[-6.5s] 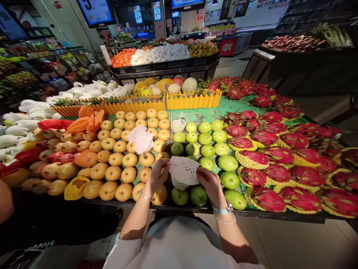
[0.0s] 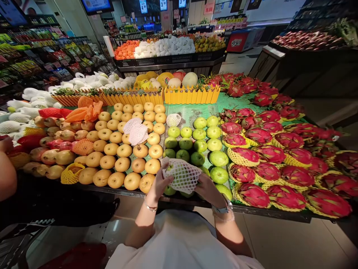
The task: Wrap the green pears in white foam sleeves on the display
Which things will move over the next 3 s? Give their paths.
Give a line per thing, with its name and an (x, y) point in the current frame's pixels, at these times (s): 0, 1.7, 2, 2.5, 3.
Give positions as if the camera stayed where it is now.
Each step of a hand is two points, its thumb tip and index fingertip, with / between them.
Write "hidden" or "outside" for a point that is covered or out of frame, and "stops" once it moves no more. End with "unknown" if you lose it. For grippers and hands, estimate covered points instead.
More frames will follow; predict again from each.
green pear: (175, 173) (188, 121) stops
white foam sleeve: (184, 176) (188, 121) stops
white foam sleeve: (138, 134) (138, 134) (138, 134) (134, 131) (164, 175)
left hand: (172, 174)/(170, 163) (186, 122)/(189, 119) (176, 126)/(179, 119) (137, 135)/(138, 134) (158, 167)/(161, 167)

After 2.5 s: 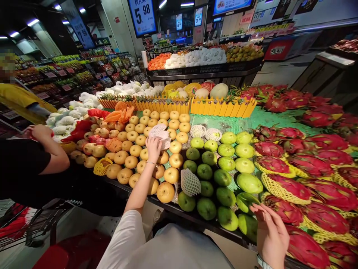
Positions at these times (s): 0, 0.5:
white foam sleeve: (159, 136) (186, 187)
left hand: (161, 140)/(162, 140) (181, 178)/(183, 178)
right hand: (263, 211)/(261, 206) (202, 201)/(202, 189)

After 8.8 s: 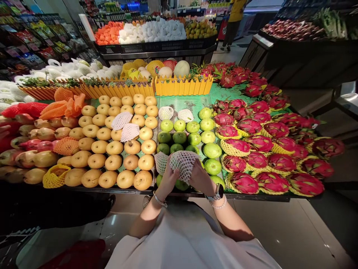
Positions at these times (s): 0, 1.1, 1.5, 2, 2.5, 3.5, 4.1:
green pear: (185, 116) (185, 116) (185, 116) (185, 116) (185, 116) (177, 112) (178, 113)
white foam sleeve: (185, 115) (185, 115) (185, 115) (185, 115) (185, 115) (177, 112) (178, 113)
green pear: (182, 166) (186, 167) (181, 163) (184, 161) (175, 155) (211, 133) (190, 114)
white foam sleeve: (184, 164) (188, 166) (181, 162) (186, 161) (177, 156) (210, 133) (190, 113)
right hand: (186, 175)/(176, 166) (188, 174)/(196, 156) (182, 176)/(188, 156) (189, 170)/(191, 159) (206, 171)/(212, 152) (210, 133)/(216, 124) (189, 117)/(194, 111)

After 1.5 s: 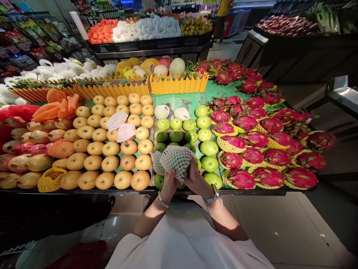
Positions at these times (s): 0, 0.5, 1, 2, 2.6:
green pear: (181, 114) (181, 114) (181, 114) (173, 111) (174, 112)
white foam sleeve: (181, 114) (181, 114) (181, 114) (173, 111) (174, 112)
green pear: (177, 161) (181, 160) (171, 154) (207, 130) (186, 112)
white foam sleeve: (177, 161) (183, 160) (173, 155) (206, 130) (186, 112)
left hand: (172, 168)/(174, 155) (192, 175)/(164, 148) (182, 167)/(152, 147) (176, 110)/(177, 108) (174, 116)/(174, 105)
right hand: (179, 174)/(184, 154) (185, 168)/(187, 158) (202, 168)/(207, 150) (206, 131)/(211, 121) (185, 116)/(190, 109)

